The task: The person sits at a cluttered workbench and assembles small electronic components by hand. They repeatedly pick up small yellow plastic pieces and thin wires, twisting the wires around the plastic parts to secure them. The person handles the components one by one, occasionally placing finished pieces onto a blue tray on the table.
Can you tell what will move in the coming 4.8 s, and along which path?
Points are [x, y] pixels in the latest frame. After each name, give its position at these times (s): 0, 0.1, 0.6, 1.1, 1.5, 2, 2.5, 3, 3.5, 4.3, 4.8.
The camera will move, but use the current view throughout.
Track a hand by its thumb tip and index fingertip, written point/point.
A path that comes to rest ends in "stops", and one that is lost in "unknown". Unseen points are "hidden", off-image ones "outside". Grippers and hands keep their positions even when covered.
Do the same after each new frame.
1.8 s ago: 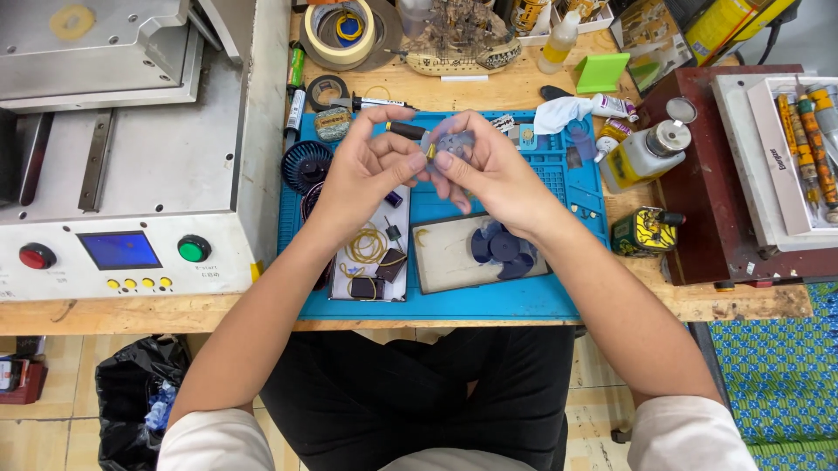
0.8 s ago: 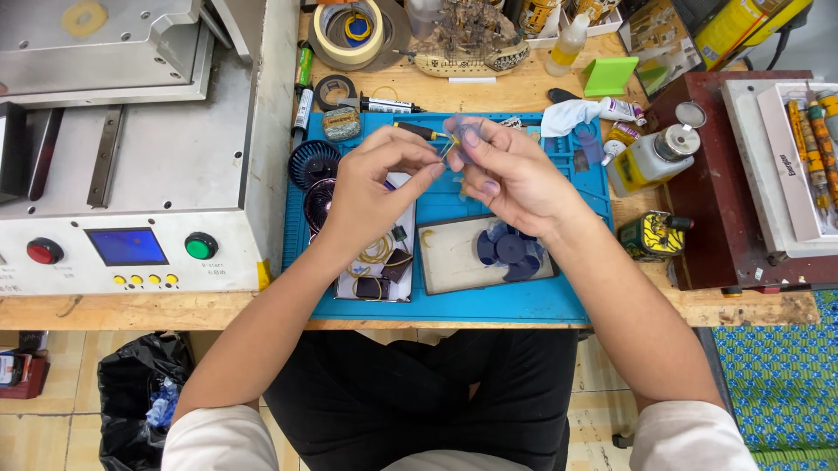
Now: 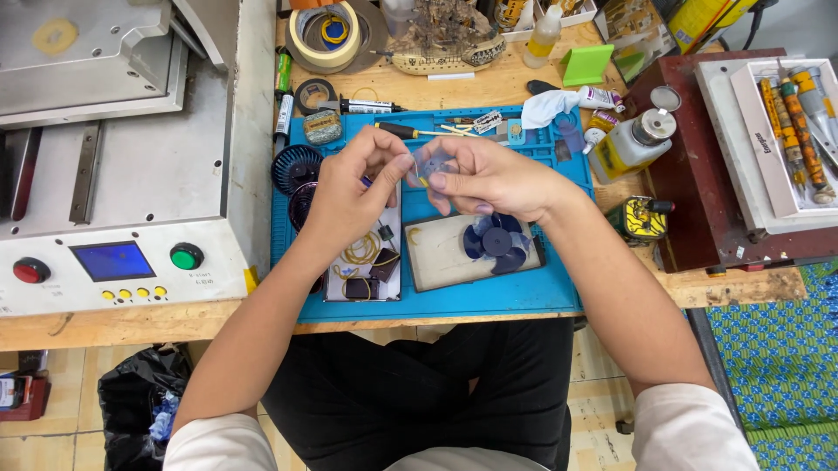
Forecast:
small translucent blue fan propeller with yellow tape: [433, 166] [431, 170] [437, 148] [438, 144] [437, 150] [439, 177] [439, 170] [432, 152] [429, 156] [418, 159] [509, 75]
left hand: [407, 160]/[407, 161] [406, 160]/[408, 161] [420, 166]/[415, 164] [414, 164]/[418, 159] [416, 170]/[418, 163] [415, 177]/[419, 170] [417, 184]/[417, 177] [405, 154]/[403, 149] [393, 139]/[398, 140] [398, 150]/[386, 136] [397, 170]/[379, 177]
right hand: [428, 177]/[415, 174] [425, 184]/[415, 183] [424, 153]/[420, 143] [427, 145]/[422, 137] [434, 153]/[431, 165] [433, 195]/[428, 184] [434, 187]/[427, 169] [420, 165]/[419, 146] [416, 166]/[412, 146] [416, 173]/[416, 159] [494, 88]/[493, 87]

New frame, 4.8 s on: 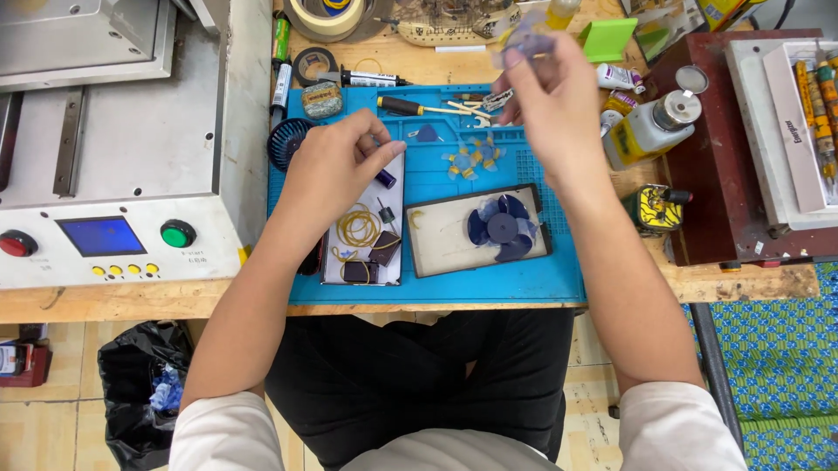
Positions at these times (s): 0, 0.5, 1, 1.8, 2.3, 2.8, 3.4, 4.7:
small translucent blue fan propeller with yellow tape: [526, 43] [605, 32] [595, 17] [423, 146] [419, 162] [427, 164] [427, 149] [425, 160]
left hand: [401, 145]/[381, 152] [405, 192]/[393, 183] [420, 242]/[408, 221] [372, 105]/[368, 105] [385, 121]/[381, 114] [406, 135]/[406, 130] stops
right hand: [508, 58]/[507, 56] [597, 12]/[592, 25] [588, 16]/[577, 22] [425, 165]/[423, 128] [423, 174]/[412, 146] [430, 173]/[414, 150] [425, 157]/[412, 143] [421, 174]/[408, 143]

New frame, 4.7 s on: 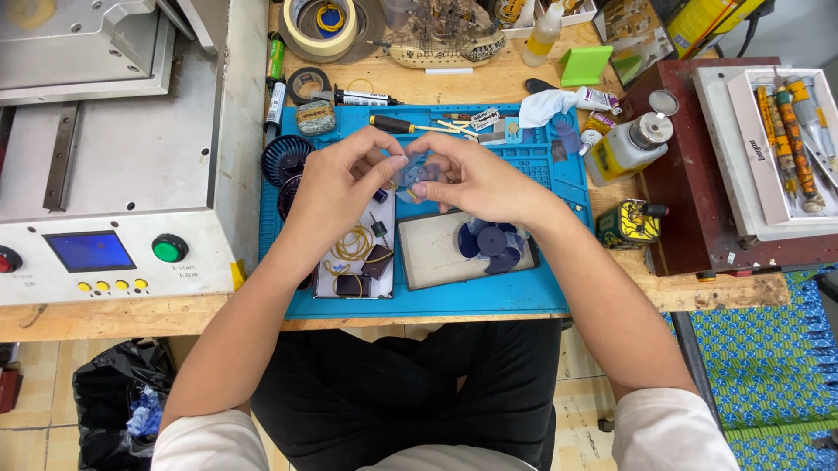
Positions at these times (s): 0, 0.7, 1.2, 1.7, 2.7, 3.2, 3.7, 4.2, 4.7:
small translucent blue fan propeller with yellow tape: [416, 178] [441, 149] [430, 131] [427, 138] [421, 180] [427, 149] [420, 179] [420, 185] [424, 147]
left hand: [397, 160]/[399, 155] [428, 192]/[426, 194] [395, 147]/[394, 138] [403, 158]/[407, 150] [396, 159]/[399, 156] [401, 158]/[402, 155] [407, 198]/[408, 194] [405, 171]/[405, 172] [401, 159]/[402, 145]
right hand: [413, 191]/[400, 161] [435, 144]/[432, 133] [425, 139]/[422, 110] [422, 148]/[414, 133] [417, 192]/[396, 159] [423, 156]/[413, 132] [423, 187]/[390, 140] [421, 196]/[406, 169] [416, 157]/[409, 132]

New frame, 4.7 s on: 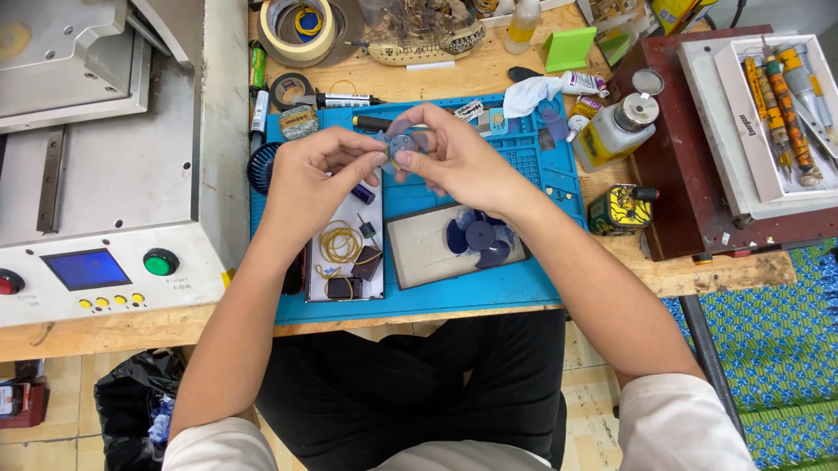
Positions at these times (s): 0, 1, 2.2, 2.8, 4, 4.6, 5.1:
small translucent blue fan propeller with yellow tape: [403, 147] [407, 179] [410, 151] [440, 291] outside outside [453, 440]
left hand: [381, 160]/[382, 147] [386, 178]/[388, 166] [386, 161]/[384, 162] [408, 356]/[407, 354] outside outside [438, 452]/[427, 446]
right hand: [396, 157]/[389, 133] [415, 189]/[388, 156] [403, 165]/[399, 141] [437, 308]/[426, 285] outside outside [448, 447]/[442, 430]

